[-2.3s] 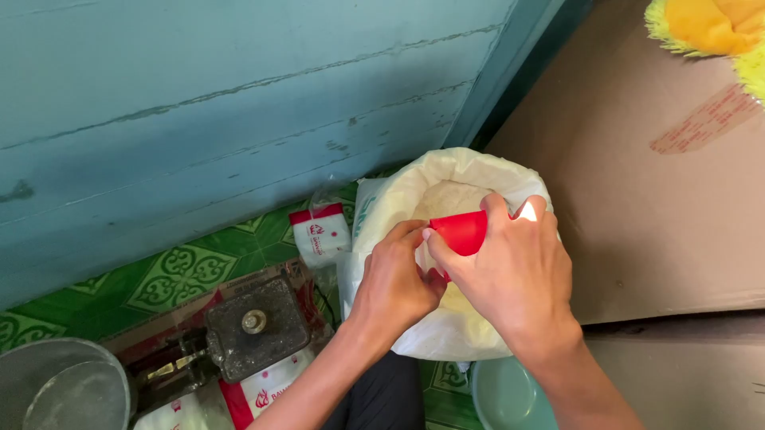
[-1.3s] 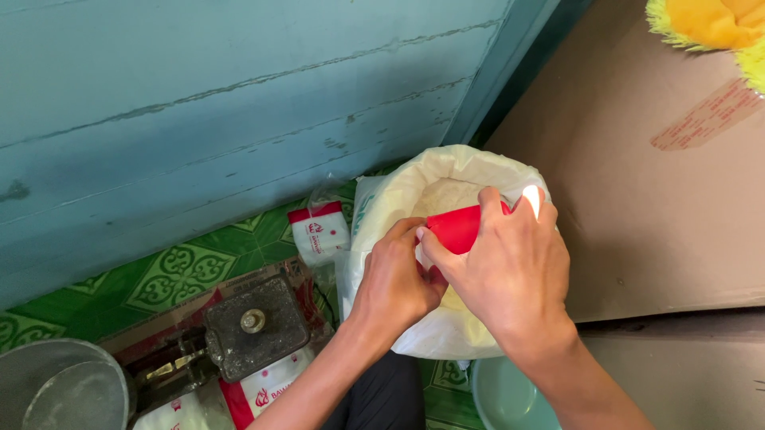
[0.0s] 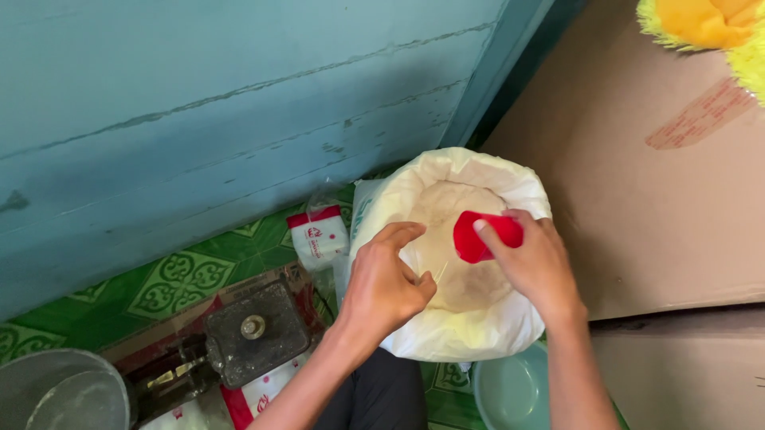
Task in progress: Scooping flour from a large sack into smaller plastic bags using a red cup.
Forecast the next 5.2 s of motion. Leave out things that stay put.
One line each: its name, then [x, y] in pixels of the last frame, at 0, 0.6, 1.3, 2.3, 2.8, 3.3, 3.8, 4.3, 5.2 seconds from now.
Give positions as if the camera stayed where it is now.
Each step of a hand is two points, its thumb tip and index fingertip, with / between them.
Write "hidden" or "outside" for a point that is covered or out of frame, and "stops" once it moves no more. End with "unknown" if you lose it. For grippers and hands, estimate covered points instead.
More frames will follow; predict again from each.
red plastic cup: [488, 236] [466, 246] [458, 251] [458, 251] [458, 251] [460, 240] [482, 230] [461, 246] [494, 231]
small clear plastic bag: [421, 260] [424, 261] [440, 248] [430, 249] [427, 255] [429, 258] [427, 261] stops
left hand: [422, 282]/[419, 237] [414, 279]/[412, 238] [437, 267]/[428, 231] [405, 249]/[405, 245] [400, 267]/[410, 241] [403, 276]/[413, 245] [402, 278]/[414, 246] [406, 280]/[414, 244] [422, 284]/[416, 241]
right hand: [480, 223]/[504, 219] [448, 262]/[465, 229] [457, 249]/[458, 243] [443, 243]/[441, 240] [432, 247]/[434, 242] [446, 254]/[469, 220] [466, 252]/[490, 208] [459, 269]/[468, 223] [516, 223]/[515, 216]

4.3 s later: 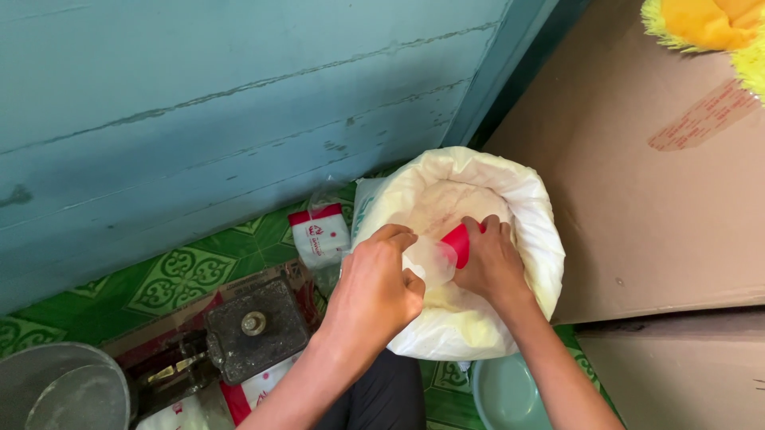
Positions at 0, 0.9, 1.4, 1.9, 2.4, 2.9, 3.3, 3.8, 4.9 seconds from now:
red plastic cup: [460, 246] [494, 231] [487, 240] [466, 243] [460, 241] [456, 239] [456, 239] [459, 239] [465, 247]
small clear plastic bag: [428, 262] [426, 262] [425, 258] [425, 258] [424, 261] [422, 262] [421, 263] [420, 264] [409, 259]
left hand: [407, 278]/[415, 242] [422, 282]/[417, 239] [420, 278]/[414, 237] [430, 282]/[425, 240] [433, 283]/[428, 257] [430, 285]/[428, 259] [430, 281]/[424, 259] [431, 282]/[429, 247] [398, 283]/[399, 234]
right hand: [458, 269]/[467, 223] [515, 224]/[515, 217] [497, 237]/[507, 215] [436, 246]/[492, 219] [429, 246]/[489, 216] [429, 248]/[486, 214] [430, 250]/[487, 212] [431, 250]/[489, 212] [451, 264]/[473, 225]

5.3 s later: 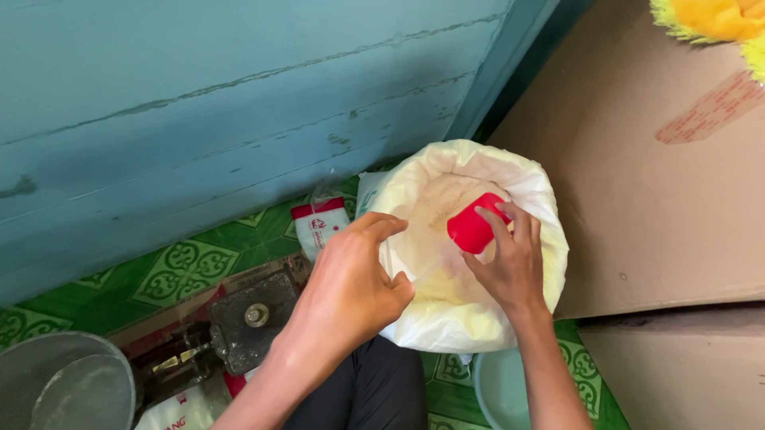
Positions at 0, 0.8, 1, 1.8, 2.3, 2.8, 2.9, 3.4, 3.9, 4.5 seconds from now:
red plastic cup: [478, 223] [471, 250] stops
small clear plastic bag: [410, 253] [362, 261] [332, 271] [272, 294] [278, 295] [195, 342] [140, 373] [47, 417] [138, 368] [66, 408]
left hand: [396, 278]/[400, 230] [345, 294]/[361, 246] [308, 301]/[330, 255] [235, 315]/[250, 274] [241, 320]/[260, 263] [125, 378]/[165, 305] [73, 418]/[108, 351] outside/[17, 393] [94, 414]/[109, 362] [28, 429]/[74, 411]
right hand: [468, 255]/[479, 210] [382, 270]/[384, 232] [369, 258]/[359, 257] [314, 282]/[307, 266] [316, 282]/[315, 263] [233, 301]/[232, 286] [188, 330]/[183, 318] [98, 377]/[101, 357] [176, 343]/[179, 327] [167, 381]/[121, 375]

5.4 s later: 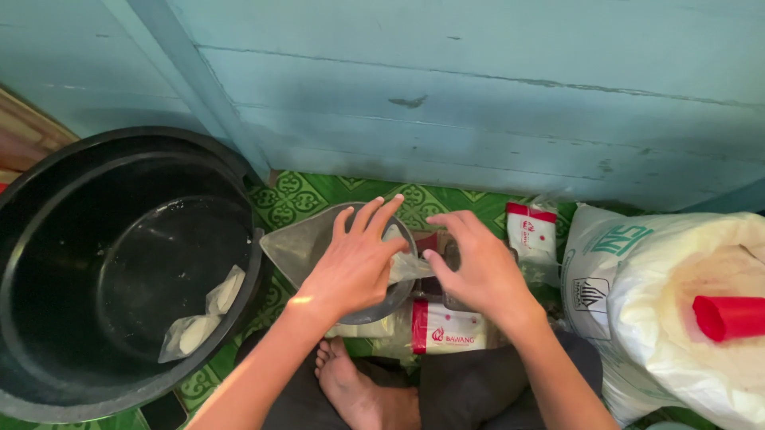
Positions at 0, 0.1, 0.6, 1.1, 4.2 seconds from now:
red plastic cup: [730, 318] [730, 318] [730, 318] [730, 318] [702, 263]
small clear plastic bag: [404, 264] [402, 261] [407, 256] [409, 252] [383, 241]
left hand: [385, 260]/[397, 253] [386, 266]/[395, 254] [406, 275]/[394, 269] [397, 253]/[397, 226] unknown
right hand: [432, 258]/[429, 223] [419, 264]/[419, 227] [430, 240]/[434, 233] [421, 237]/[425, 233] [652, 291]/[693, 254]

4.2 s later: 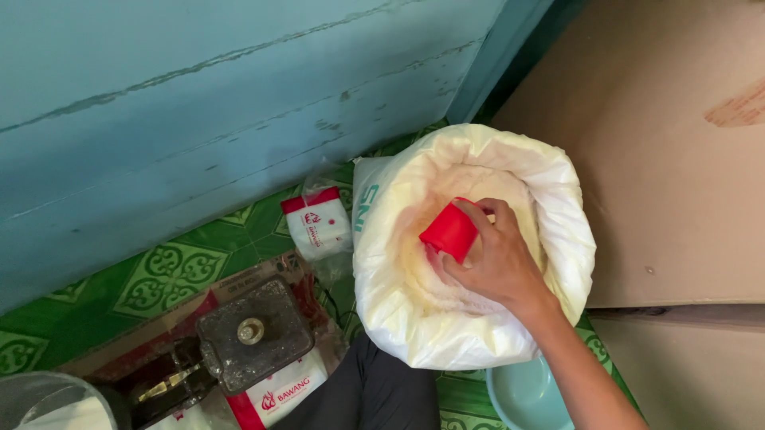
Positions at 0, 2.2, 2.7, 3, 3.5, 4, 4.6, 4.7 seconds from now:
red plastic cup: [453, 231] [478, 250] [469, 261] [400, 309] outside outside outside outside
small clear plastic bag: [69, 418] [69, 418] [69, 418] [69, 418] [69, 418] outside [111, 418] [108, 417]
right hand: [444, 261]/[460, 207] [491, 234]/[484, 219] [490, 245]/[488, 222] [441, 269]/[434, 238] [239, 374]/[236, 321] [140, 384]/[161, 323] [107, 403]/[127, 330] [91, 414]/[109, 335]

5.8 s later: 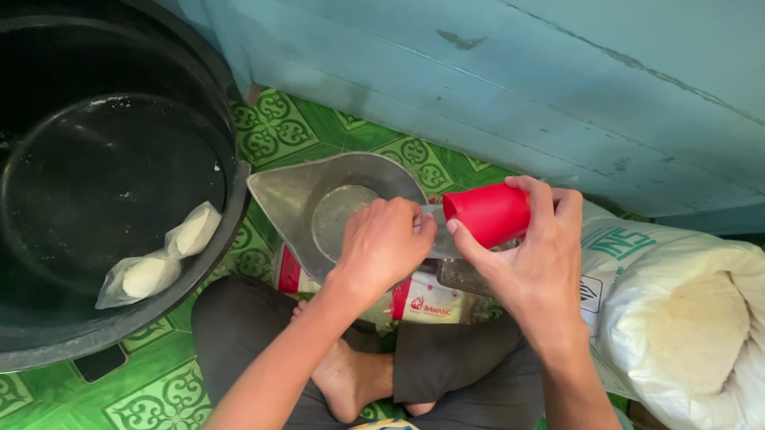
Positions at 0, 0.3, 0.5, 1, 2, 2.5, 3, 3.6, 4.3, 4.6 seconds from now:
red plastic cup: [488, 215] [487, 215] [486, 215] [484, 214] [481, 215] [493, 216] [507, 216] [484, 212] [477, 212] [475, 213]
right hand: [458, 229]/[515, 182] [457, 229]/[515, 183] [457, 230]/[514, 184] [455, 228]/[511, 181] [449, 230]/[507, 180] [470, 226]/[520, 181] [500, 227]/[533, 184] [456, 233]/[507, 179] [447, 235]/[500, 179] [447, 238]/[500, 179]

